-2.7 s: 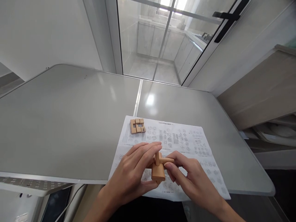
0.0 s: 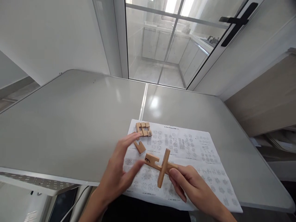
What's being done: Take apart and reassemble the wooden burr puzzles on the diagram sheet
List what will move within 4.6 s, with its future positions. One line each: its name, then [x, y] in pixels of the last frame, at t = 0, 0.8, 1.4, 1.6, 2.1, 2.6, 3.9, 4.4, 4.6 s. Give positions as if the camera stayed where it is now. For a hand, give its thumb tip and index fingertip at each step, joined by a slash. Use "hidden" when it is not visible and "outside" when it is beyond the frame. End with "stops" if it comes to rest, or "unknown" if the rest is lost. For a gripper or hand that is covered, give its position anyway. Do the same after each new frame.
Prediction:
flat notched wooden slat marked 3: [159, 166] [175, 158] [146, 147] [141, 145] [137, 142] stops
flat wooden slat with closed slot: [164, 168] [127, 160] [132, 149] stops
left hand: [146, 162]/[141, 135] [136, 174]/[130, 141] [141, 156]/[132, 134] [141, 155]/[131, 133] [137, 155]/[127, 133] [131, 147]/[126, 134] [129, 140]/[126, 132] stops
right hand: [169, 168]/[177, 193] [184, 161]/[195, 187] [152, 147]/[156, 165] [145, 146]/[149, 162] [154, 157]/[159, 172] [177, 166]/[177, 180] [173, 160]/[171, 176] stops

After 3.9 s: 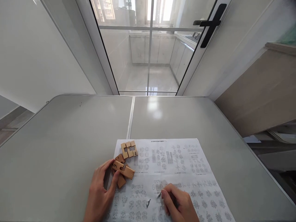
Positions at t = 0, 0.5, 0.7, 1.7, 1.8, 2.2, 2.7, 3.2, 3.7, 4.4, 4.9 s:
small notched wooden block marked 1: [124, 150] [124, 150] [124, 150] [124, 150] [124, 150] [124, 150] [126, 152] [127, 150] [141, 153] [163, 177] [159, 173]
small notched wooden block marked 2: [129, 150] [129, 150] [129, 150] [129, 150] [129, 150] [129, 150] [130, 150] [131, 148] [145, 152] [169, 173] [170, 173]
small notched wooden block marked 3: [135, 149] [135, 149] [135, 149] [135, 149] [135, 149] [135, 149] [135, 148] [136, 147] [150, 150] [175, 172] [176, 172]
left hand: [117, 171]/[114, 160] [118, 168]/[115, 159] [118, 169]/[115, 159] [118, 169]/[115, 160] [118, 169]/[115, 160] [122, 166]/[118, 154] [135, 155]/[132, 140] [136, 153]/[133, 141] [150, 158]/[150, 147] [167, 190]/[166, 163] [159, 180]/[159, 167]
right hand: [162, 190]/[164, 205] [162, 191]/[164, 207] [162, 191]/[164, 206] [162, 193]/[165, 209] [162, 193]/[165, 209] [162, 193]/[165, 208] [162, 193]/[165, 209] [163, 192]/[165, 208] [163, 191]/[165, 207] [176, 183]/[176, 187] [175, 183]/[175, 162]

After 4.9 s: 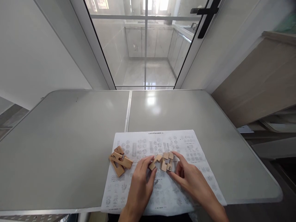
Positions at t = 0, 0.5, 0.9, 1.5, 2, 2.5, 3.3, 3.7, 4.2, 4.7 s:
small notched wooden block marked 1: [155, 162] [153, 159] [155, 158] [158, 168] [156, 171] [160, 173] [155, 171] [157, 172] [153, 169] [153, 169]
small notched wooden block marked 3: [171, 162] [169, 160] [159, 165] [157, 164] [154, 166] [158, 170] [153, 165] [155, 165] [152, 163] [152, 162]
left hand: [155, 169]/[155, 157] [152, 163]/[151, 155] [160, 172]/[154, 155] [163, 177]/[154, 158] [164, 179]/[155, 158] [166, 182]/[159, 161] [160, 179]/[155, 160] [161, 181]/[155, 160] [159, 177]/[151, 157] [159, 178]/[149, 157]
right hand: [170, 170]/[170, 152] [167, 168]/[170, 151] [156, 174]/[161, 163] [152, 171]/[161, 161] [158, 164]/[154, 161] [163, 160]/[163, 173] [160, 163]/[158, 161] [161, 165]/[158, 165] [168, 164]/[168, 156] [163, 174]/[164, 156]

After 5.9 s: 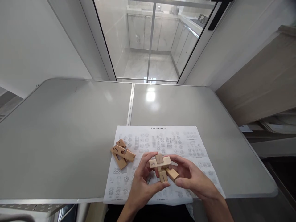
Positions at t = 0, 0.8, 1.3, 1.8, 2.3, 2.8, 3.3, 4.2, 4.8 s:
small notched wooden block marked 1: [162, 170] [164, 170] [167, 172] [164, 171] [166, 171] [191, 140] [197, 136] stops
small notched wooden block marked 2: [172, 173] [171, 168] [167, 165] [167, 167] [169, 168] [187, 142] [193, 138] stops
small notched wooden block marked 3: [160, 162] [162, 162] [164, 166] [160, 167] [161, 168] [196, 139] [201, 136] stops
left hand: [170, 186]/[159, 154] [172, 184]/[161, 156] [175, 186]/[165, 158] [172, 185]/[161, 156] [173, 187]/[163, 156] [161, 167]/[157, 153] [160, 166]/[159, 157] [136, 158]/[132, 152] [132, 155]/[123, 140]
right hand: [177, 183]/[161, 158] [173, 168]/[163, 158] [171, 173]/[162, 163] [170, 162]/[160, 164] [171, 161]/[159, 164] [192, 143]/[189, 141] [198, 140]/[196, 136] [169, 162]/[165, 171] [166, 162]/[163, 171]

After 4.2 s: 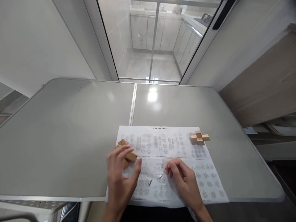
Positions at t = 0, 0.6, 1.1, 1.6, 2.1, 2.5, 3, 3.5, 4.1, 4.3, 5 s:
flat notched wooden slat marked 3: [129, 155] [127, 154] [131, 157] [157, 165] [155, 161] [157, 159] [158, 160] [158, 171] stops
flat wooden slat with closed slot: [124, 163] [123, 161] [127, 164] [153, 172] [148, 165] [149, 166] [143, 164] [144, 171] [151, 172] [153, 172] [153, 171]
flat notched wooden slat marked 1: [123, 143] [125, 145] [130, 149] [157, 158] stops
left hand: [138, 158]/[134, 152] [134, 155]/[125, 140] [138, 159]/[131, 142] [163, 170]/[161, 149] [152, 172]/[150, 148] [153, 174]/[150, 148] [152, 177]/[138, 149] [152, 196]/[141, 153] [155, 197]/[146, 154] [159, 197]/[149, 155] [160, 198]/[154, 159]
right hand: [172, 163]/[167, 172] [168, 163]/[164, 172] [167, 163]/[164, 172] [168, 163]/[166, 173] [159, 171]/[160, 165] [161, 165]/[158, 166] [165, 164]/[157, 163] [164, 169]/[158, 175] [165, 169]/[158, 174] stops

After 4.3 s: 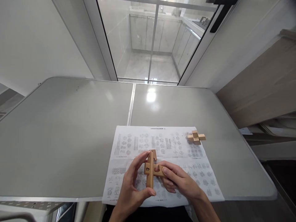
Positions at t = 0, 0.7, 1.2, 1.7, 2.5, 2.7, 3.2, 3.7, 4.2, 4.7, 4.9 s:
flat notched wooden slat marked 3: [157, 170] [157, 171] [156, 171] [157, 173] [154, 176] stops
flat wooden slat with closed slot: [150, 170] [151, 170] [151, 171] [152, 173] [157, 179] stops
left hand: [156, 196]/[147, 155] [157, 197]/[151, 158] [159, 198]/[150, 159] [161, 203]/[152, 161] [165, 213]/[155, 161] [166, 211]/[156, 160] [168, 213]/[156, 160] stops
right hand: [163, 168]/[156, 173] [163, 168]/[156, 172] [163, 168]/[156, 172] [162, 170]/[163, 180] [160, 171]/[151, 177] [160, 167]/[153, 178] [160, 166]/[150, 177] [161, 167]/[153, 175] [160, 168]/[159, 181] [161, 167]/[160, 182] [161, 167]/[161, 182]

